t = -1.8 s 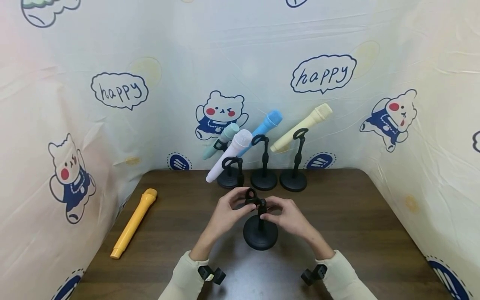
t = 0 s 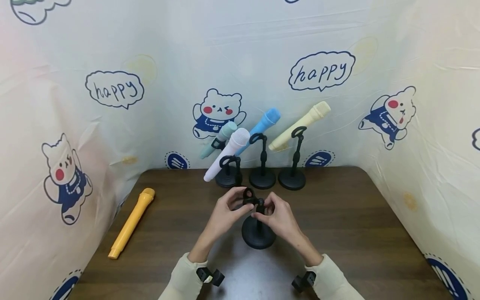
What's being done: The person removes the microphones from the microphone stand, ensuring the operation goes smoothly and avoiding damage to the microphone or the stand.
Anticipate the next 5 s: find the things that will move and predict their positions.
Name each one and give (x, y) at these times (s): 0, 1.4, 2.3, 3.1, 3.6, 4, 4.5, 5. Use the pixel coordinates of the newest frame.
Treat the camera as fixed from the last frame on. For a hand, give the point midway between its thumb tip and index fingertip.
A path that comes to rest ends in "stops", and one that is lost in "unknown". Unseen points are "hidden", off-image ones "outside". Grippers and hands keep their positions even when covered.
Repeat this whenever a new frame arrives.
black microphone stand: (259, 220) (264, 219) (291, 207) (322, 195) (335, 189) (344, 189) (355, 188) (363, 189)
black microphone stand: (239, 180) (239, 180) (239, 180) (239, 180) (238, 184) (238, 184) (240, 186) (242, 192)
left hand: (243, 198) (240, 195) (223, 181) (227, 180) (231, 175) (234, 175) (238, 176) (240, 180)
right hand: (252, 212) (258, 210) (288, 196) (323, 182) (336, 177) (345, 175) (356, 177) (364, 177)

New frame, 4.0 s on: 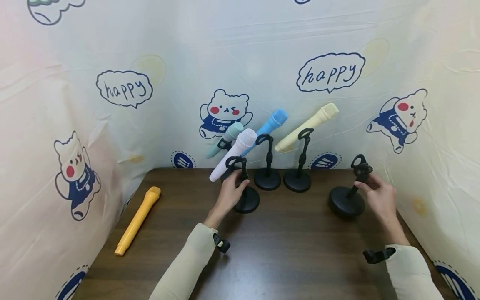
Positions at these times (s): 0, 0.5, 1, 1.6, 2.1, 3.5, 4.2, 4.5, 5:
black microphone stand: (352, 192) (363, 192) (370, 193) (374, 192) (378, 193) stops
black microphone stand: (245, 185) (246, 187) (248, 193) (252, 203) (257, 211) stops
pale lavender microphone: (233, 154) (236, 156) (236, 159) (243, 168) (247, 177) (249, 180) stops
left hand: (240, 176) (244, 177) (246, 181) (252, 192) (256, 201) (253, 205) (243, 201) (237, 187) (244, 182)
right hand: (353, 177) (364, 180) (371, 181) (375, 182) (379, 182) (383, 183) (318, 187) (289, 196) (258, 205)

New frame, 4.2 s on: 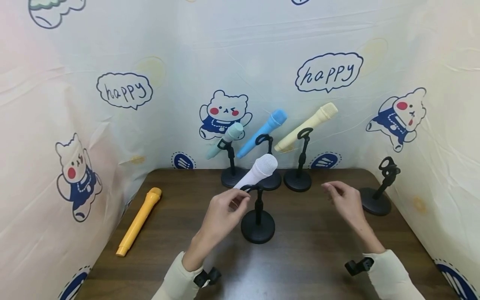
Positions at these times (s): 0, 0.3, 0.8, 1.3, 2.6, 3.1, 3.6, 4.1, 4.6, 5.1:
left hand: (242, 200) (236, 187) (243, 182) (246, 183) (251, 183) (249, 187) (250, 189) (250, 189) (250, 186) (249, 177)
right hand: (318, 186) (289, 196) (258, 205) (249, 207) (256, 206) stops

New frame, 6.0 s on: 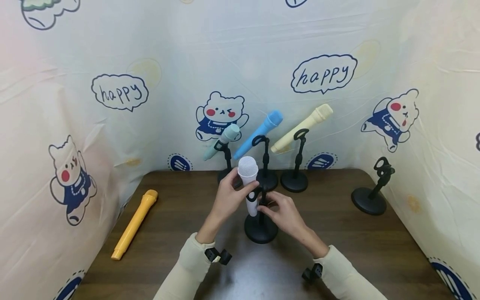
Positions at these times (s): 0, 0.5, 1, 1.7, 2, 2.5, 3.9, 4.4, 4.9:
pale lavender microphone: (251, 185) (250, 185) (250, 185) (250, 181) (249, 177) (249, 172) (239, 155) (239, 152) (234, 145)
left hand: (247, 176) (247, 176) (247, 176) (246, 168) (245, 166) (244, 159) (231, 139) (231, 134) (227, 128)

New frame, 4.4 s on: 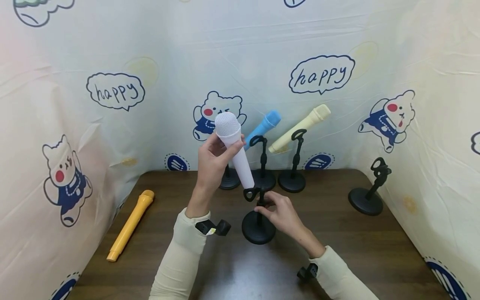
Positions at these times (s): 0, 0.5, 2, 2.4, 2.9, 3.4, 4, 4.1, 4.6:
pale lavender microphone: (237, 152) (232, 146) (190, 168) (174, 178) (163, 193) (157, 203) (152, 210) (151, 211) (150, 218)
left hand: (229, 135) (225, 128) (196, 155) (180, 166) (168, 178) (162, 186) (151, 195) (150, 197) (147, 206)

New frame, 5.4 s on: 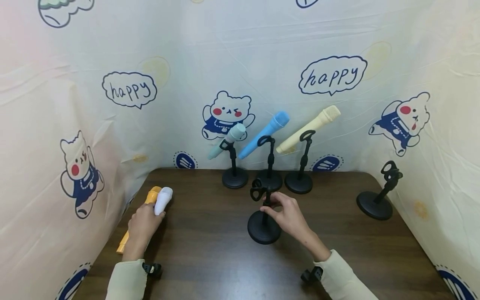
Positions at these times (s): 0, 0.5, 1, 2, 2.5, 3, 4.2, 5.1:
left hand: (150, 213) (152, 215) (153, 213) (153, 210) (183, 192) (234, 186) (256, 187) (256, 187)

